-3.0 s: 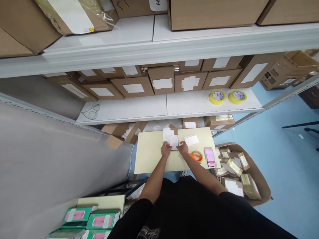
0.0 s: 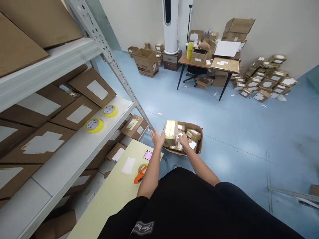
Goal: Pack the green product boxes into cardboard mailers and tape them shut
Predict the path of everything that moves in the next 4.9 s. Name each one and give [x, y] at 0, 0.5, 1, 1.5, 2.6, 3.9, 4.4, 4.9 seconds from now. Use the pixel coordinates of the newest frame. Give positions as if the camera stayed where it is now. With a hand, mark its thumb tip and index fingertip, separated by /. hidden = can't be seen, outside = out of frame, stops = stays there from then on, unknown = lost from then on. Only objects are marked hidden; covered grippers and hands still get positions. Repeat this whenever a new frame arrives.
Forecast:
taped cardboard parcel: [144, 159] [162, 144] hidden hidden hidden hidden hidden hidden
orange tape dispenser: [141, 174] [141, 174] [141, 174] [141, 174] [137, 180] [84, 208] [73, 170] [74, 162]
left hand: [164, 132]/[156, 127] [148, 140]/[146, 136] [107, 185]/[101, 179] [97, 221]/[92, 216] [123, 214]/[121, 210] outside outside outside

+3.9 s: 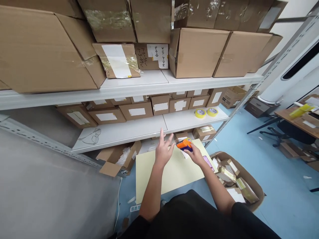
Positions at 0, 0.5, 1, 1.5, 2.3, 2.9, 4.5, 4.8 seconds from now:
orange tape dispenser: [184, 145] [185, 123] [183, 120] [186, 119] stops
left hand: [172, 142]/[170, 135] [170, 137]/[166, 131] [173, 142]/[170, 137] [177, 154]/[174, 147] outside outside outside outside
right hand: [186, 149]/[186, 146] [188, 127]/[188, 122] [187, 121]/[185, 116] [180, 141]/[176, 135] outside outside outside unknown

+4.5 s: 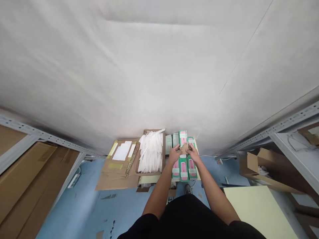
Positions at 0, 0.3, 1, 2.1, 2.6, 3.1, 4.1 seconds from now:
green product box: [183, 141] [193, 148] [280, 213] [286, 234] [282, 232] [292, 231] [287, 230]
white tumbler with metal rim: hidden hidden hidden hidden [284, 233] [292, 231] outside
left hand: [184, 150]/[181, 143] [191, 158]/[189, 150] [271, 224]/[269, 210] [299, 235]/[294, 234] [288, 228]/[283, 220] [288, 234]/[303, 231] [281, 230]/[292, 227]

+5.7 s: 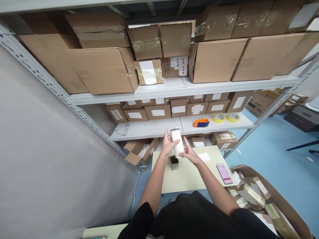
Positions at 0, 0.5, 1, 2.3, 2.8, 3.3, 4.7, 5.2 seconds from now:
white tumbler with metal rim: [177, 143] [178, 145] [176, 145] [172, 152] [173, 157] [173, 163] hidden hidden
left hand: [180, 139]/[167, 129] [180, 139]/[166, 128] [177, 140]/[166, 130] [173, 150]/[169, 143] [174, 158]/[173, 151] [168, 158]/[169, 158] [174, 168]/[174, 161] [168, 160]/[167, 156]
right hand: [179, 154]/[184, 137] [177, 154]/[184, 136] [175, 156]/[183, 138] [178, 161]/[179, 157] [177, 158]/[179, 163] [175, 163]/[176, 161] [176, 163]/[177, 162] [170, 159]/[171, 160]

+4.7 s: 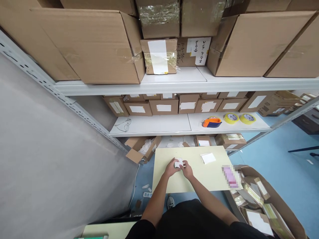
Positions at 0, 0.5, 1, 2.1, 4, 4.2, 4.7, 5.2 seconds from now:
orange tape dispenser: [212, 122] [212, 122] [212, 122] [209, 121] hidden [212, 174] [217, 174] [217, 174]
green product box: [178, 165] [174, 161] [165, 155] [168, 156] stops
left hand: [179, 169]/[179, 162] [173, 160]/[171, 155] [163, 153]/[162, 151] [196, 146]/[189, 140] [185, 190]/[181, 186] [194, 192]/[190, 187] outside/[171, 230] outside
right hand: [180, 164]/[182, 162] [175, 160]/[174, 160] [164, 153]/[165, 154] [214, 130]/[214, 122] unknown

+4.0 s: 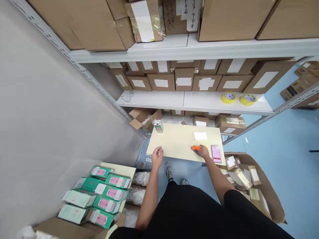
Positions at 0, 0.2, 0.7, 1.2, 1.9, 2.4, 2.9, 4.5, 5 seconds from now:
left hand: [162, 149]/[161, 147] [169, 151]/[167, 148] [149, 174]/[145, 168] outside outside outside outside outside outside

